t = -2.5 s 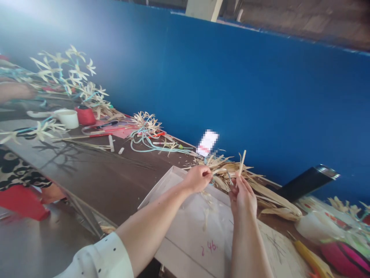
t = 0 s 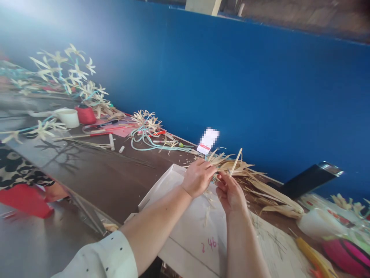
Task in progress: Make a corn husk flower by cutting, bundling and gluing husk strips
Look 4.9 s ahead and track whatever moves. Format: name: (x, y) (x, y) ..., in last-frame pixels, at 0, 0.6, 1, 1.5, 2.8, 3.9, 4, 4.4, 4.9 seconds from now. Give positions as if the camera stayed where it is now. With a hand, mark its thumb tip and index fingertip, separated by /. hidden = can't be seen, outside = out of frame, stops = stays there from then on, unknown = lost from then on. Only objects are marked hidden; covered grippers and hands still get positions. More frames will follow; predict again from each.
long corn husk strip: (236, 162) (228, 162) (228, 163) (250, 167) (237, 165) (267, 178) (266, 176) (251, 162) (234, 163)
small corn husk petal bundle: (216, 175) (214, 173) (214, 173) (211, 166) (216, 176) hidden hidden (212, 173) (217, 175)
left hand: (215, 172)/(217, 172) (214, 170)/(215, 172) (214, 171)/(213, 173) (210, 167)/(208, 170) (215, 175)/(213, 176) (210, 199)/(212, 200) (211, 197)/(212, 199) (213, 174)/(212, 176) (217, 173)/(214, 175)
right hand: (222, 172)/(222, 175) (216, 175)/(215, 176) (217, 175)/(217, 177) (235, 174)/(234, 177) (222, 173)/(224, 178) (243, 175)/(244, 181) (242, 175)/(243, 180) (239, 171)/(232, 172) (224, 173)/(222, 172)

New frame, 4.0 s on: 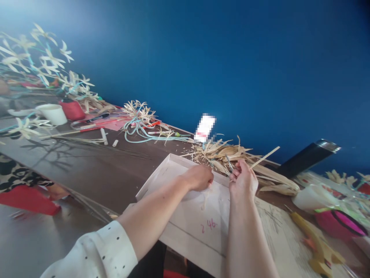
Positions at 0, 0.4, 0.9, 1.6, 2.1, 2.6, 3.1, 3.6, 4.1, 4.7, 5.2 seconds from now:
long corn husk strip: (264, 158) (249, 145) (231, 147) (238, 149) (233, 147) (231, 148) (234, 148) (230, 145) (208, 153) stops
small corn husk petal bundle: hidden (210, 160) (214, 161) (217, 165) (214, 162) (214, 162) (214, 162) (212, 162) stops
left hand: (210, 183)/(211, 184) (211, 161)/(210, 162) (214, 159)/(212, 161) (216, 166)/(215, 162) (214, 162)/(212, 164) (210, 158)/(212, 162) (215, 163)/(213, 160) (209, 158)/(209, 163) (208, 158)/(210, 162) (208, 160)/(207, 164) (210, 159)/(212, 163)
right hand: (239, 159)/(241, 164) (237, 155)/(229, 157) (222, 158)/(220, 158) (223, 159)/(225, 163) (219, 159)/(220, 163) (219, 159)/(220, 164) (219, 158)/(222, 164) (220, 157)/(218, 159) (212, 162)/(211, 156) (214, 161)/(210, 156) (215, 161)/(213, 158)

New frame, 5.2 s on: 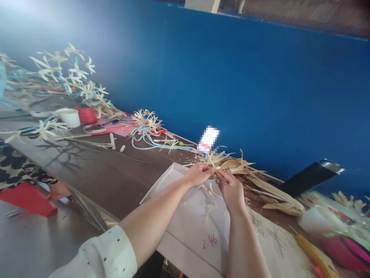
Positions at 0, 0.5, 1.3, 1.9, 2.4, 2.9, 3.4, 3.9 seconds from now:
long corn husk strip: (213, 165) (211, 166) (214, 171) hidden hidden (219, 159) (226, 158) (231, 157)
small corn husk petal bundle: (213, 171) (211, 172) hidden hidden hidden (210, 164) (216, 171) (217, 175)
left hand: (213, 170)/(214, 174) (212, 171)/(214, 174) (213, 172)/(216, 169) (214, 174)/(213, 178) (216, 174)/(216, 178) (211, 165)/(211, 170) (217, 176)/(220, 168) (216, 176)/(215, 175)
right hand: (218, 173)/(216, 170) (215, 173)/(212, 170) (214, 175)/(212, 171) (211, 177)/(210, 175) (213, 178)/(212, 177) (221, 171)/(217, 169) (220, 172)/(219, 175) (222, 170)/(222, 173)

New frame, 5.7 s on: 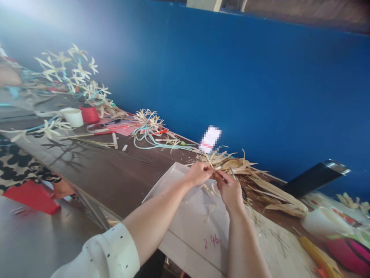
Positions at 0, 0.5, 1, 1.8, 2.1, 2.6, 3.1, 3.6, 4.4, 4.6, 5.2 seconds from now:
long corn husk strip: (210, 164) (217, 163) (227, 157) (214, 164) (212, 165) (221, 163) (237, 161) (235, 161) (232, 161) (235, 161) (236, 161)
small corn husk petal bundle: (212, 172) (214, 173) (213, 172) (214, 172) (213, 172) (213, 173) hidden hidden hidden (215, 181) (220, 175)
black-handled scissors: (237, 181) (233, 174) (233, 175) (234, 176) (236, 178) hidden hidden hidden hidden hidden hidden
left hand: (213, 171)/(213, 175) (212, 174)/(212, 177) (212, 172)/(211, 176) (216, 169)/(215, 174) (215, 172)/(215, 177) (213, 174)/(213, 178) (205, 182)/(207, 186) (209, 182)/(201, 182) (209, 192)/(210, 194) (214, 188)/(214, 188) (218, 174)/(218, 172)
right hand: (215, 173)/(213, 170) (221, 174)/(220, 169) (227, 172)/(226, 167) (219, 173)/(218, 169) (217, 174)/(214, 171) (224, 173)/(224, 170) (235, 173)/(236, 171) (234, 171)/(234, 170) (231, 171)/(231, 169) (233, 171)/(233, 170) (224, 171)/(223, 172)

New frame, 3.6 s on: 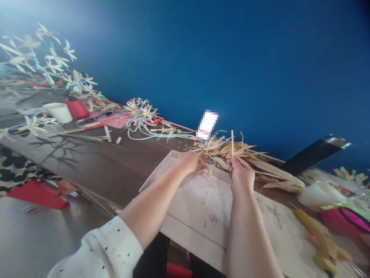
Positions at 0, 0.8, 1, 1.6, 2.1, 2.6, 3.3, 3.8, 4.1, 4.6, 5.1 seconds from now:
long corn husk strip: (232, 144) (229, 144) (233, 144) (233, 144) (233, 143) (217, 143) (206, 151) stops
small corn husk petal bundle: hidden hidden (212, 166) (217, 159) (216, 158) (211, 158) (208, 159) stops
left hand: (207, 167)/(199, 168) (207, 177)/(209, 178) (211, 172)/(211, 172) (215, 158)/(215, 157) (213, 159)/(213, 159) (209, 153)/(208, 154) (209, 155)/(210, 158) stops
right hand: (231, 154)/(231, 153) (228, 154)/(228, 153) (230, 154)/(230, 153) (221, 155)/(220, 156) (221, 155)/(220, 153) (220, 155)/(215, 153) (213, 159)/(211, 155) (212, 160)/(210, 154) (212, 159)/(209, 154) (215, 159)/(213, 153) (212, 158)/(209, 153)

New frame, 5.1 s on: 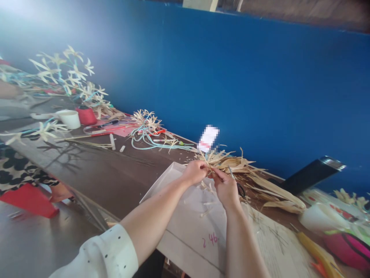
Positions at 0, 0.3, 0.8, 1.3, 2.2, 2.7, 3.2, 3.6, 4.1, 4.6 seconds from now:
long corn husk strip: (208, 164) (210, 163) (225, 159) (209, 165) (225, 158) (224, 159) (223, 161) (219, 162) (218, 162) (229, 171)
left hand: (207, 168)/(209, 174) (207, 170)/(208, 173) (207, 170)/(209, 174) (209, 167)/(210, 174) (210, 172)/(212, 177) (215, 171)/(213, 170) (213, 167)/(211, 166) (211, 164)/(211, 164) (213, 164)/(212, 165) (214, 167)/(212, 168)
right hand: (212, 172)/(210, 167) (216, 172)/(213, 166) (228, 173)/(227, 168) (212, 173)/(210, 165) (218, 170)/(218, 169) (216, 171)/(217, 167) (214, 173)/(216, 167) (212, 174)/(212, 170) (212, 174)/(211, 170) (229, 177)/(228, 175)

